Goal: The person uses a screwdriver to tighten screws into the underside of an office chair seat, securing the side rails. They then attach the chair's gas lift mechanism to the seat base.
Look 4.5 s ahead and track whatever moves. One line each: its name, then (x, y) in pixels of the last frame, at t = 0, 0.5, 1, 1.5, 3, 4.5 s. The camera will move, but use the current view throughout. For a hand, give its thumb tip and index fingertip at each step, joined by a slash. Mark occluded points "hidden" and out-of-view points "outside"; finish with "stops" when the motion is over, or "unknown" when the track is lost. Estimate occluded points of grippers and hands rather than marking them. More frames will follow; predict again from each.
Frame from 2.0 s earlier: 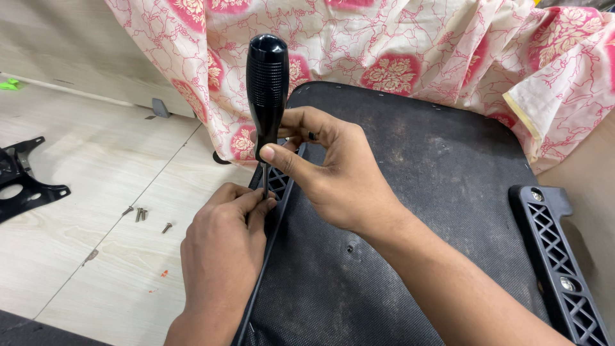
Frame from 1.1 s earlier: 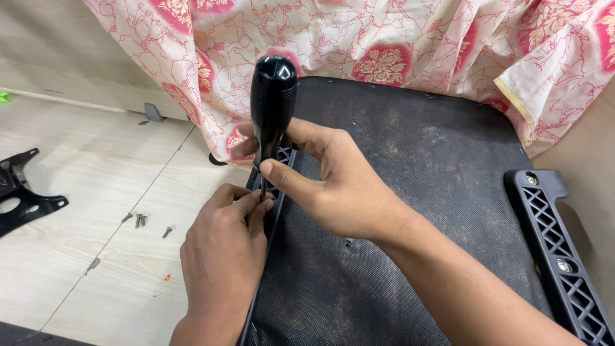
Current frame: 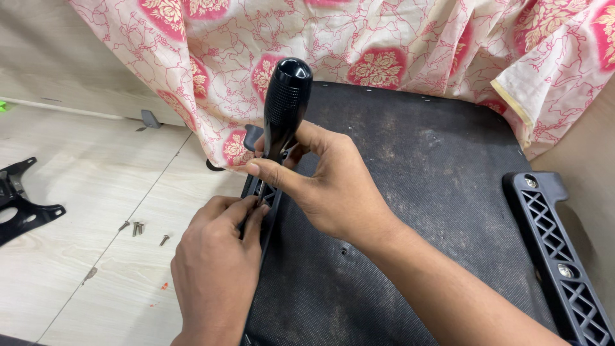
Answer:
black-handled screwdriver: (278, 133) (266, 133) (257, 130) (260, 131) (265, 130) (266, 130)
right hand: (247, 170)/(253, 153) (250, 176)/(260, 170) (247, 177)/(255, 160) (240, 177)/(264, 162) (249, 175)/(247, 156) (261, 166)/(248, 147)

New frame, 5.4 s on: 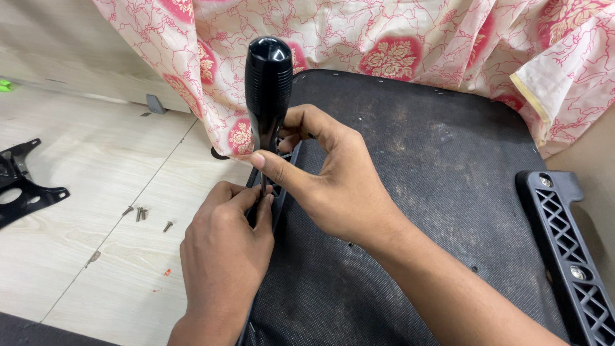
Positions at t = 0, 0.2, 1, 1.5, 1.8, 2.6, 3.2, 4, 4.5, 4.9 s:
black-handled screwdriver: (267, 119) (271, 123) (277, 114) (276, 118) (284, 117) (292, 120) (295, 123) (296, 121) (286, 116) (279, 118)
right hand: (249, 158)/(264, 138) (261, 167)/(263, 151) (267, 153)/(263, 131) (260, 154)/(268, 137) (266, 154)/(276, 138) (266, 160)/(272, 139) (263, 163)/(274, 145) (294, 164)/(272, 127) (275, 154)/(265, 131) (262, 164)/(265, 142)

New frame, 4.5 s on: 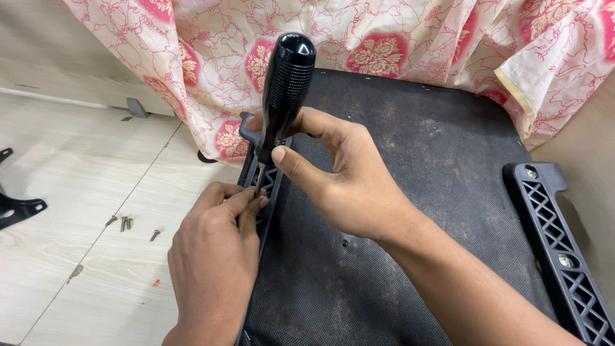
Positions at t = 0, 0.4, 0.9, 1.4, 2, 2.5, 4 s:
black-handled screwdriver: (278, 115) (270, 117) (288, 121) (289, 127) (260, 118) (251, 117) (240, 121)
left hand: (259, 201)/(257, 194) (262, 199)/(257, 196) (271, 201)/(257, 196) (261, 196)/(259, 193) (256, 202)/(252, 195) (245, 200)/(244, 194) (252, 211)/(258, 238)
right hand: (268, 154)/(256, 131) (254, 164)/(256, 142) (253, 168)/(268, 138) (269, 164)/(260, 130) (244, 174)/(247, 153) (228, 170)/(236, 146) (206, 160)/(222, 141)

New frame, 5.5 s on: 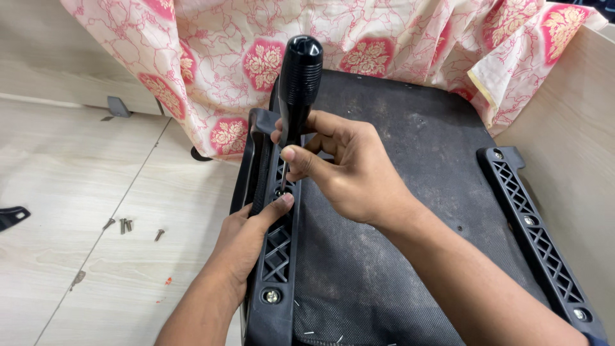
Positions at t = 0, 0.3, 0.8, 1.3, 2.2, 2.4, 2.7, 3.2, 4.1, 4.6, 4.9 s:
black-handled screwdriver: (295, 111) (290, 106) (302, 97) (291, 93) (329, 102) (332, 106) (307, 107) (319, 98) (273, 117) (318, 99) (326, 97)
silver screw: (281, 193) (282, 191) hidden hidden (286, 185) stops
left hand: (291, 195)/(292, 213) (292, 195)/(291, 217) (289, 183)/(287, 177) (288, 184)/(290, 175) (272, 192)/(277, 202) (282, 201)/(284, 219) (281, 201)/(287, 211) (278, 199)/(285, 215) (280, 193)/(289, 209) stops
right hand: (285, 153)/(274, 128) (277, 150)/(280, 130) (288, 142)/(284, 122) (285, 133)/(271, 115) (312, 140)/(300, 123) (308, 151)/(299, 130) (286, 160)/(277, 142) (287, 140)/(289, 117) (257, 159)/(255, 141) (299, 132)/(285, 114) (307, 130)/(293, 115)

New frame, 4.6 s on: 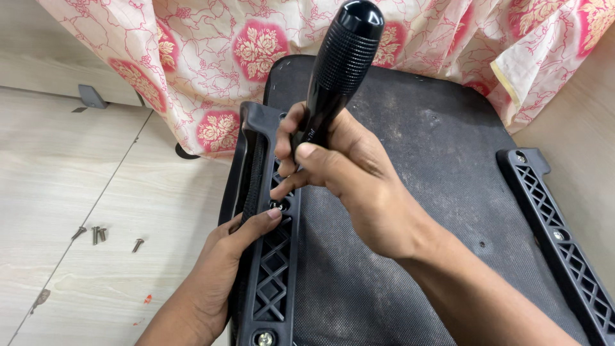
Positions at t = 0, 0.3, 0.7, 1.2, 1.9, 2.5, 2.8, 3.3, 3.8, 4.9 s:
black-handled screwdriver: (324, 101) (333, 97) (306, 94) (299, 91) (294, 102) (291, 96) (297, 101) (306, 100) (299, 98) (339, 109)
left hand: (277, 208)/(286, 224) (278, 207)/(285, 227) (278, 206)/(286, 225) (275, 203)/(288, 223) (288, 216)/(288, 228) (278, 198)/(265, 176) (280, 197)/(276, 186) (300, 203)/(269, 166) (293, 208)/(286, 219) (293, 209)/(290, 215)
right hand: (299, 144)/(281, 119) (310, 139)/(291, 119) (298, 153)/(272, 128) (277, 157)/(280, 142) (265, 175)/(274, 130) (271, 156)/(278, 137) (272, 165)/(270, 123) (291, 161)/(276, 137) (286, 163)/(274, 141) (301, 144)/(322, 144)

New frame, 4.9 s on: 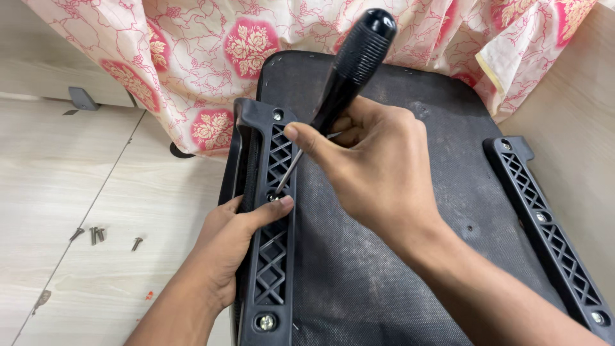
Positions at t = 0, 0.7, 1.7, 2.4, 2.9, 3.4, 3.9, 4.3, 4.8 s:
black-handled screwdriver: (334, 98) (387, 147) (363, 216) (218, 254) (103, 320) outside outside outside outside
left hand: (290, 199)/(287, 206) (315, 233)/(244, 210) (277, 202)/(251, 214) (167, 247)/(186, 239) (62, 320)/(101, 315) outside outside outside outside
right hand: (297, 132)/(318, 133) (384, 132)/(377, 152) (354, 202)/(335, 216) (194, 244)/(189, 248) (71, 306)/(78, 320) outside outside outside outside

